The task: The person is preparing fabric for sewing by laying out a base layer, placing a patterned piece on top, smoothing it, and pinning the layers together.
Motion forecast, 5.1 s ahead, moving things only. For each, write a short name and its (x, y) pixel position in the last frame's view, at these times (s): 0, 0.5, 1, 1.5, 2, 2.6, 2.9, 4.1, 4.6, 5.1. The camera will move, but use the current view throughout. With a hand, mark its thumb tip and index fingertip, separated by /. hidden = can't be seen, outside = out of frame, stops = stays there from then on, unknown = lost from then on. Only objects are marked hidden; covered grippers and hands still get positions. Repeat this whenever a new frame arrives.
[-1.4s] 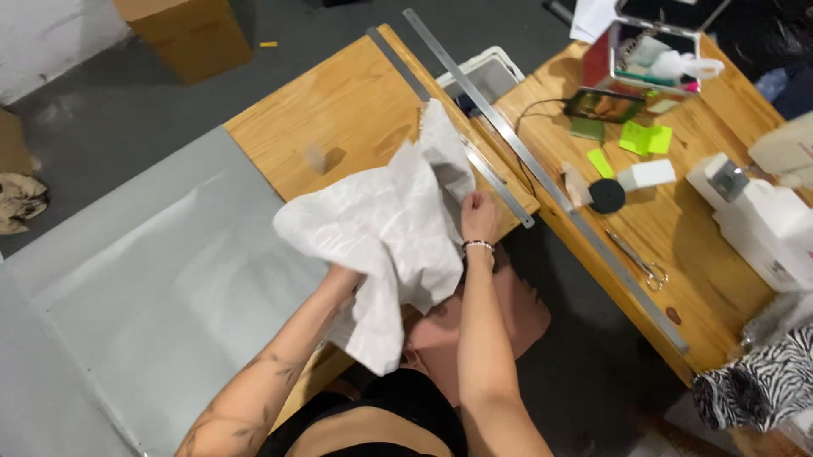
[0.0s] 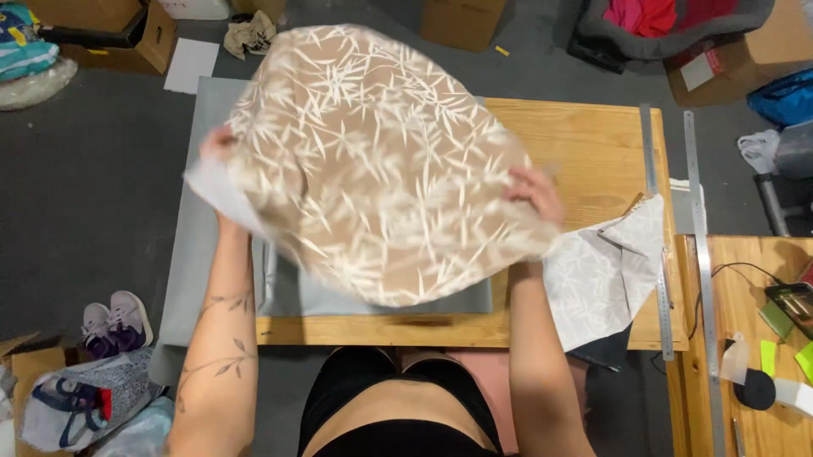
tan fabric square with white leaf print: (375, 165) (386, 205) (380, 202) (380, 202) (377, 201) stops
left hand: (254, 161)/(242, 157) (302, 227)/(290, 213) (292, 218)/(289, 208) (294, 220)/(291, 207) (291, 223)/(288, 209) (362, 283)/(353, 247) (359, 291)/(352, 253) stops
right hand: (507, 204)/(506, 195) (507, 234)/(504, 228) (477, 264)/(493, 259) (479, 264)/(494, 261) (480, 264)/(496, 261) (394, 272)/(405, 245) (396, 275)/(409, 247) (412, 283)/(442, 263) (433, 287)/(473, 279) (435, 289)/(477, 284)

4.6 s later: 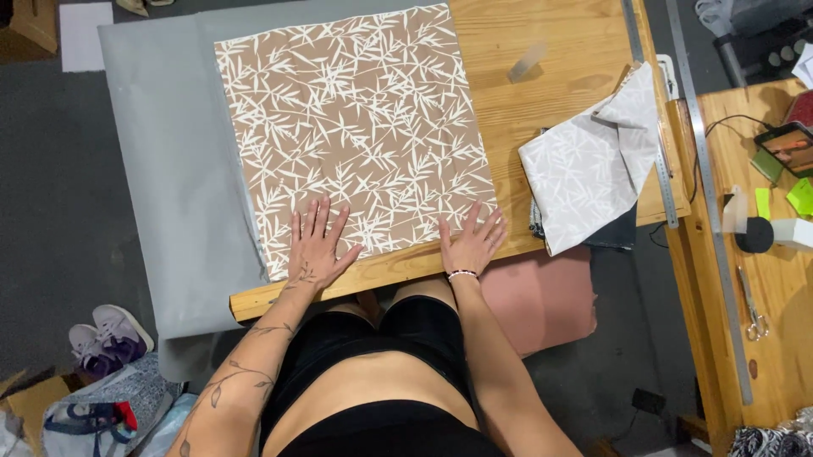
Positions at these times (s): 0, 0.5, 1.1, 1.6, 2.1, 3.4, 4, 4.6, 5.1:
left hand: (363, 248)/(349, 207) (362, 248)/(348, 208) (323, 259)/(322, 226) (277, 275)/(276, 251) (294, 273)/(280, 259) (279, 267)/(275, 244) (277, 274)/(267, 243) (416, 239)/(425, 220) (373, 246)/(384, 235)

